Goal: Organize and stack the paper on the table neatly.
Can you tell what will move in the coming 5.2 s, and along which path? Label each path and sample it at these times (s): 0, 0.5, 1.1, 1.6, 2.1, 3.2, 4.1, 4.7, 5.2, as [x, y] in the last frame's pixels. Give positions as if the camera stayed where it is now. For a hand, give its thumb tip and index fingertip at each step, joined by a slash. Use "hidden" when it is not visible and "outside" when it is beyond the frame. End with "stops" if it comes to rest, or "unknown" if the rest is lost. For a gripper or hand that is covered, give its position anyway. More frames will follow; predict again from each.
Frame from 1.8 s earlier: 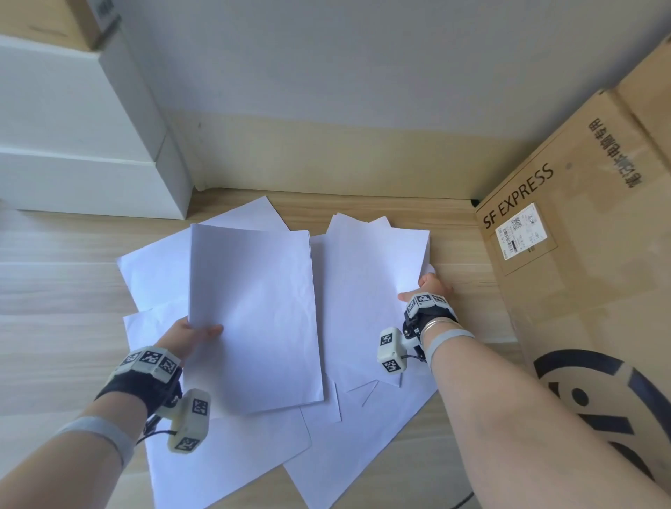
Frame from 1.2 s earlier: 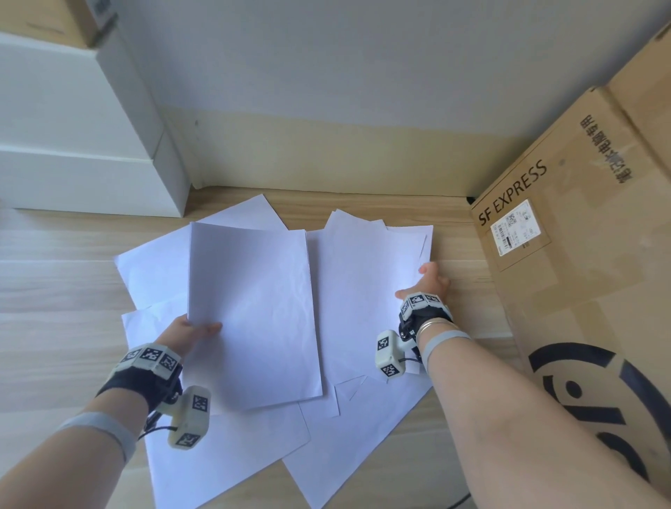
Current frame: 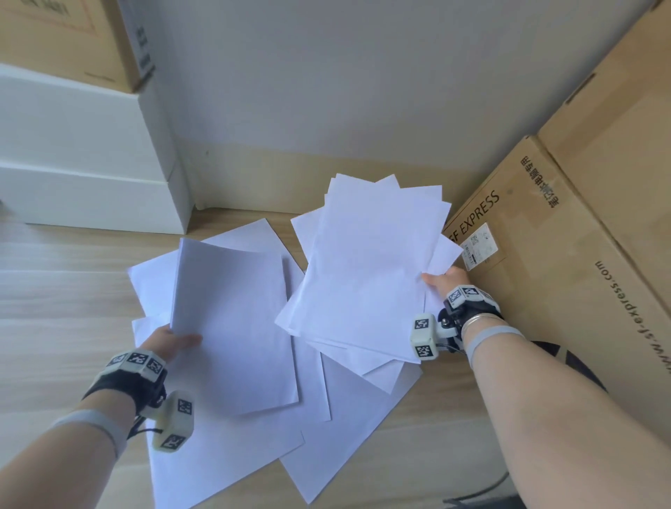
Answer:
stack of white paper: [234, 325] [238, 334] [254, 338] [260, 298] [258, 248] [259, 246] [255, 245] [260, 245] [260, 262]
fanned bunch of white paper: [369, 271] [287, 319] hidden hidden hidden hidden hidden hidden hidden
left hand: [198, 343]/[189, 341] [221, 345]/[212, 344] [227, 340]/[211, 354] [227, 307]/[213, 309] [225, 251]/[214, 233] [218, 233]/[200, 215] [221, 247]/[203, 228] [214, 246]/[211, 235] [235, 280]/[223, 264]
right hand: [423, 278]/[433, 282] [338, 307]/[341, 301] [298, 291]/[322, 266] [311, 286]/[324, 274] [318, 254]/[326, 245] [303, 245]/[312, 228] [314, 157]/[322, 171] [306, 223]/[329, 198] [291, 270]/[303, 253]

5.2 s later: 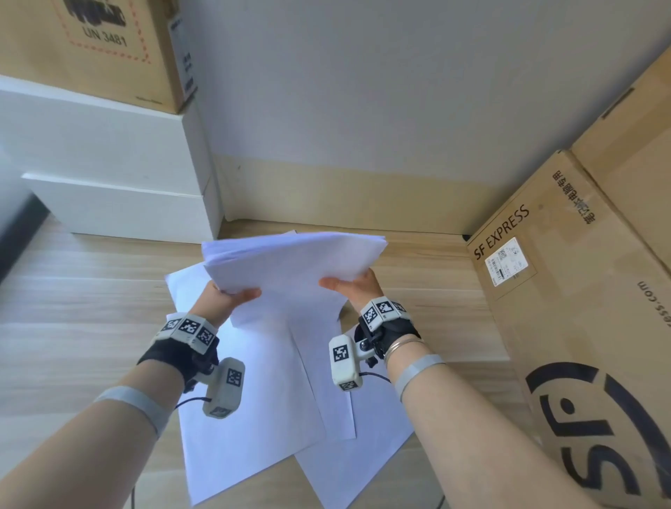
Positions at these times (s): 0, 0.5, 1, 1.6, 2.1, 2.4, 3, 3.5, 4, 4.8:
stack of white paper: [290, 275] [290, 260] [253, 304] [199, 345] [203, 336] [205, 335] [207, 326] [209, 317] [215, 310] [232, 335]
white paper sheet: [189, 285] [189, 285] [189, 285] [189, 285] [189, 285] [189, 285] [189, 285] [266, 264] [264, 259] [305, 305]
white paper sheet: [252, 394] [252, 394] [252, 394] [179, 475] [168, 454] [171, 440] [235, 323] [248, 277] [235, 258] hidden
white paper sheet: [320, 367] [320, 367] [320, 367] [320, 367] [320, 367] [320, 367] [320, 367] [320, 367] [320, 367] [282, 426]
left hand: [266, 293]/[255, 276] [259, 281]/[255, 284] [228, 313]/[221, 306] [163, 355]/[157, 352] [167, 345]/[163, 344] [169, 342]/[166, 342] [171, 334]/[167, 336] [176, 324]/[174, 330] [182, 318]/[183, 319] [198, 343]/[195, 343]
right hand: [320, 283]/[332, 267] [319, 279]/[325, 279] [282, 305]/[300, 298] [284, 360]/[281, 326] [283, 357]/[285, 316] [287, 357]/[286, 311] [286, 305]/[298, 298] [267, 256]/[264, 245] [275, 245]/[268, 252] [326, 335]/[336, 330]

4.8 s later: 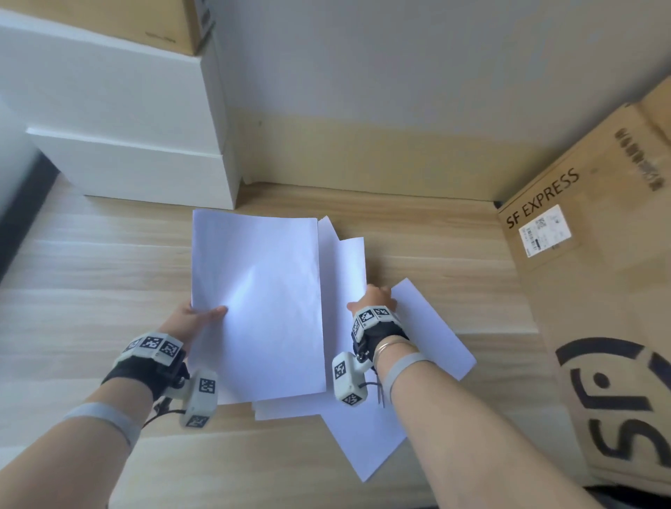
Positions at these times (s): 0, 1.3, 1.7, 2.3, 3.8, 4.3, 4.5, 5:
stack of white paper: [258, 304] [289, 323] [287, 322] [283, 317] [353, 196] [360, 220] [366, 220] [368, 226]
white paper sheet: [404, 367] hidden [389, 366] [412, 336] hidden hidden hidden hidden
left hand: [225, 311]/[221, 311] [259, 324]/[254, 321] [257, 322]/[250, 320] [252, 318]/[247, 313] [332, 241]/[325, 230] [333, 170]/[321, 158] [319, 115]/[326, 138] [338, 196]/[303, 139]

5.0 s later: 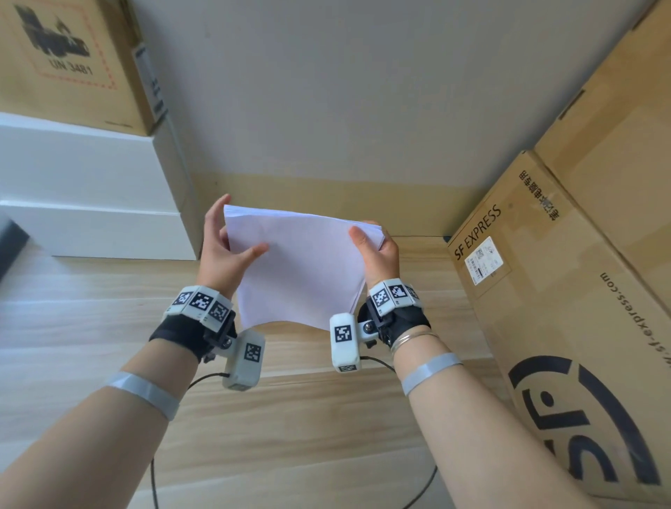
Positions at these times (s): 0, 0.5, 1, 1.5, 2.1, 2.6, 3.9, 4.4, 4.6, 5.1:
stack of white paper: [300, 267] [298, 267] [300, 268] [299, 266] [294, 267] [292, 261] [288, 286] [294, 294] [288, 295] [274, 260]
left hand: [270, 243]/[236, 198] [272, 269]/[266, 260] [272, 279]/[264, 266] [269, 286]/[267, 280] [264, 293]/[263, 287] [255, 288]/[246, 284] [230, 294]/[223, 280] [254, 282]/[261, 258] [259, 287]/[253, 285] [236, 278]/[240, 276]
right hand: [348, 228]/[354, 232] [352, 212]/[360, 204] [327, 276]/[339, 266] [337, 232]/[350, 211] [310, 232]/[314, 226] [347, 267]/[350, 258] [350, 290]/[353, 287] [349, 255]/[346, 260] [338, 253]/[334, 255] [314, 282]/[318, 265]

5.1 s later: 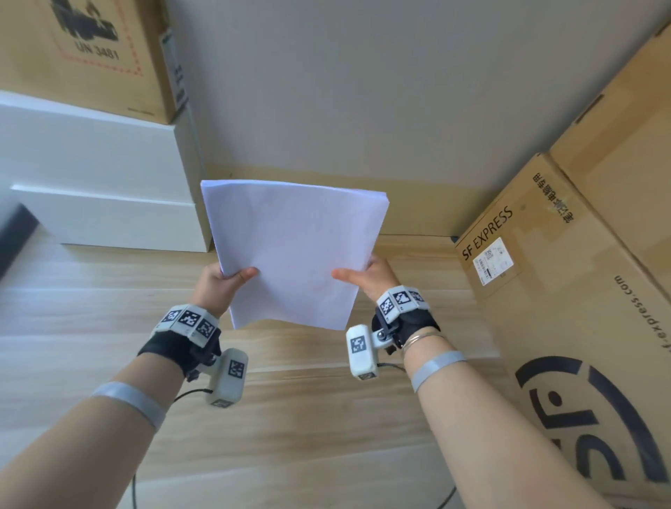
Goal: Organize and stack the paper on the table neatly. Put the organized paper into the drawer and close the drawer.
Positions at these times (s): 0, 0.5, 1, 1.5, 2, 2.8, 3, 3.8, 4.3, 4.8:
stack of white paper: [292, 254] [281, 313] [279, 345] outside outside outside outside outside outside outside
left hand: [253, 271]/[258, 268] [260, 328]/[249, 312] [251, 357]/[248, 349] [221, 473]/[205, 479] outside outside outside outside outside outside
right hand: [332, 276]/[336, 260] [312, 334]/[324, 317] [313, 357]/[319, 359] [284, 460]/[307, 441] outside/[249, 508] outside outside outside outside outside

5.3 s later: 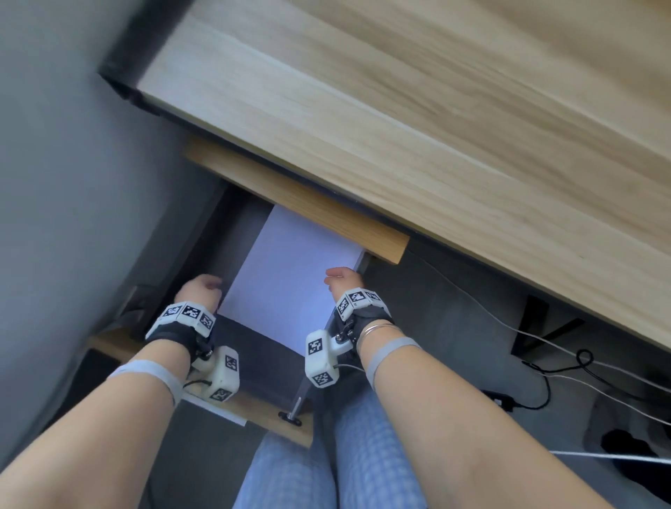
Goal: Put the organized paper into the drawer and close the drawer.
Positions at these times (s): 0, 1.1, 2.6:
wood-front drawer: [241, 352] [250, 308] [298, 224]
left hand: [212, 294]/[218, 284] [170, 329]/[175, 331] [291, 253]/[308, 225]
right hand: [328, 282]/[323, 274] [349, 285]/[340, 278] [396, 292]/[388, 282]

